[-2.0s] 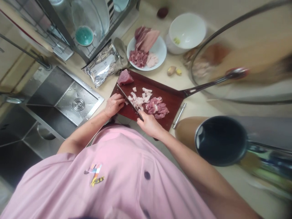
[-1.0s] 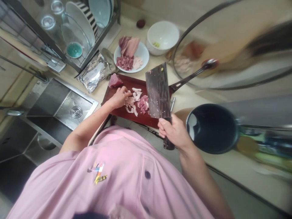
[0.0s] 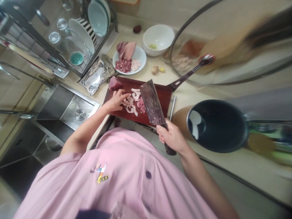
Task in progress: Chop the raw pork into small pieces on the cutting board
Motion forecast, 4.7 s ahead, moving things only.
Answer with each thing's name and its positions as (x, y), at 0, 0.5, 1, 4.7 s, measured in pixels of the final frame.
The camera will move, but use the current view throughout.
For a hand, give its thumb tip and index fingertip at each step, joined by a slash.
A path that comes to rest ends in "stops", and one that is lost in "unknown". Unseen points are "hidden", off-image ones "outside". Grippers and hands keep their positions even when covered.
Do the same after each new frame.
white pork fat pieces: (130, 102) (130, 103) (127, 100) (135, 98)
left hand: (121, 106)/(130, 96) (124, 101)/(126, 100) (124, 99)/(123, 96) (135, 92)/(138, 91)

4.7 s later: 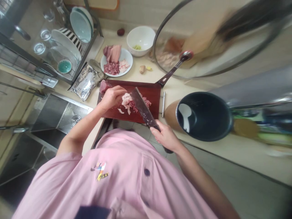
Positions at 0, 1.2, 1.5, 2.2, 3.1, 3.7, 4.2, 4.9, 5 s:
steel cleaver: hidden (131, 107) (131, 105) (121, 111) (113, 100) (120, 109) (113, 101) (123, 102) (123, 103)
raw pork chunk: (105, 86) (105, 94) (107, 101) (111, 103) (111, 105) (110, 107) (110, 106) (111, 104) (112, 105)
left hand: (125, 94)/(128, 93) (106, 97)/(110, 96) (108, 106)/(109, 98) (115, 105)/(114, 103) (115, 106)/(114, 104) (113, 105)/(113, 105) (113, 105)/(113, 104) (116, 105)/(115, 101) (117, 104)/(116, 103)

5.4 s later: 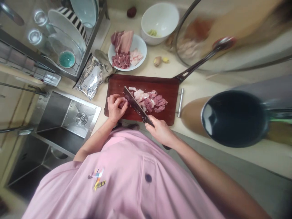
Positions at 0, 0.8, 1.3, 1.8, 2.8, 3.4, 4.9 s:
steel cleaver: (137, 107) (143, 109) (133, 102) (137, 108) (138, 111) (135, 104) (137, 103)
raw pork chunk: (120, 103) (111, 101) (111, 101) (111, 101) (111, 101) (111, 101) (121, 106)
left hand: (126, 103)/(124, 101) (132, 102)/(132, 104) (131, 102)/(129, 104) (128, 102)/(128, 104) (128, 105)/(128, 106) (127, 105)/(129, 105) (124, 109)/(123, 102)
right hand: (147, 123)/(144, 122) (152, 126)/(150, 119) (145, 120)/(143, 116) (146, 121)/(144, 117) (150, 126)/(147, 122) (146, 120)/(143, 117) (147, 120)/(144, 117)

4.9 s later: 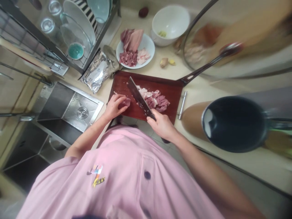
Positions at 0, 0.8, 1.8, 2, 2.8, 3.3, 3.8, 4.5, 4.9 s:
steel cleaver: (141, 100) (132, 107) (132, 107) (131, 106) (128, 102) (130, 106) (121, 97) (130, 105) (126, 103)
left hand: (126, 105)/(126, 98) (126, 101)/(125, 101) (126, 102)/(124, 102) (125, 102)/(123, 103) (123, 102)/(123, 102) (123, 102)/(122, 102) (124, 102)/(122, 102) (123, 102)/(122, 102) (122, 102)/(119, 103)
right hand: (148, 117)/(146, 115) (146, 123)/(143, 118) (148, 124)/(145, 120) (145, 121)/(142, 118) (141, 117)/(138, 114) (144, 121)/(140, 117) (135, 112)/(133, 110) (145, 120)/(141, 115) (139, 118)/(136, 114)

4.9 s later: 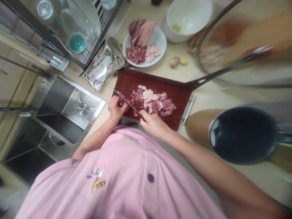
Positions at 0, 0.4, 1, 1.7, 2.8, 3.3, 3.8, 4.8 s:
steel cleaver: (129, 104) (124, 99) (133, 108) (122, 98) (134, 107) (122, 102) (129, 104) (136, 104)
left hand: (125, 102)/(122, 103) (124, 102)/(122, 104) (124, 102)/(122, 104) (123, 102)/(121, 103) (122, 102)/(122, 102) (123, 102)/(120, 104) (122, 103)/(121, 104) (129, 104)/(130, 101)
right hand: (142, 120)/(139, 116) (139, 115)/(136, 112) (149, 126)/(145, 120) (138, 115)/(135, 112) (147, 125)/(143, 120) (138, 119)/(136, 115) (137, 116)/(134, 113) (149, 122)/(146, 115)

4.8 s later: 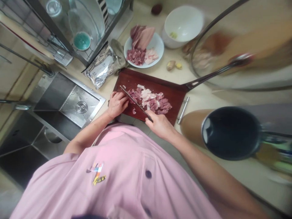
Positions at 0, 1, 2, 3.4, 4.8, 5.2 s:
steel cleaver: (135, 102) (135, 99) (176, 104) (154, 107) (134, 107) (134, 107)
pile of chopped lean pork: (160, 104) (160, 104) (160, 103) (157, 99) stops
left hand: (128, 102)/(129, 100) (128, 102)/(128, 100) (129, 108)/(134, 89) (124, 104)/(129, 94) (127, 100)/(124, 100) (128, 100)/(125, 101)
right hand: (147, 119)/(144, 113) (146, 116)/(143, 112) (172, 122)/(171, 121) (162, 126)/(158, 122) (147, 126)/(144, 118) (145, 122)/(142, 115)

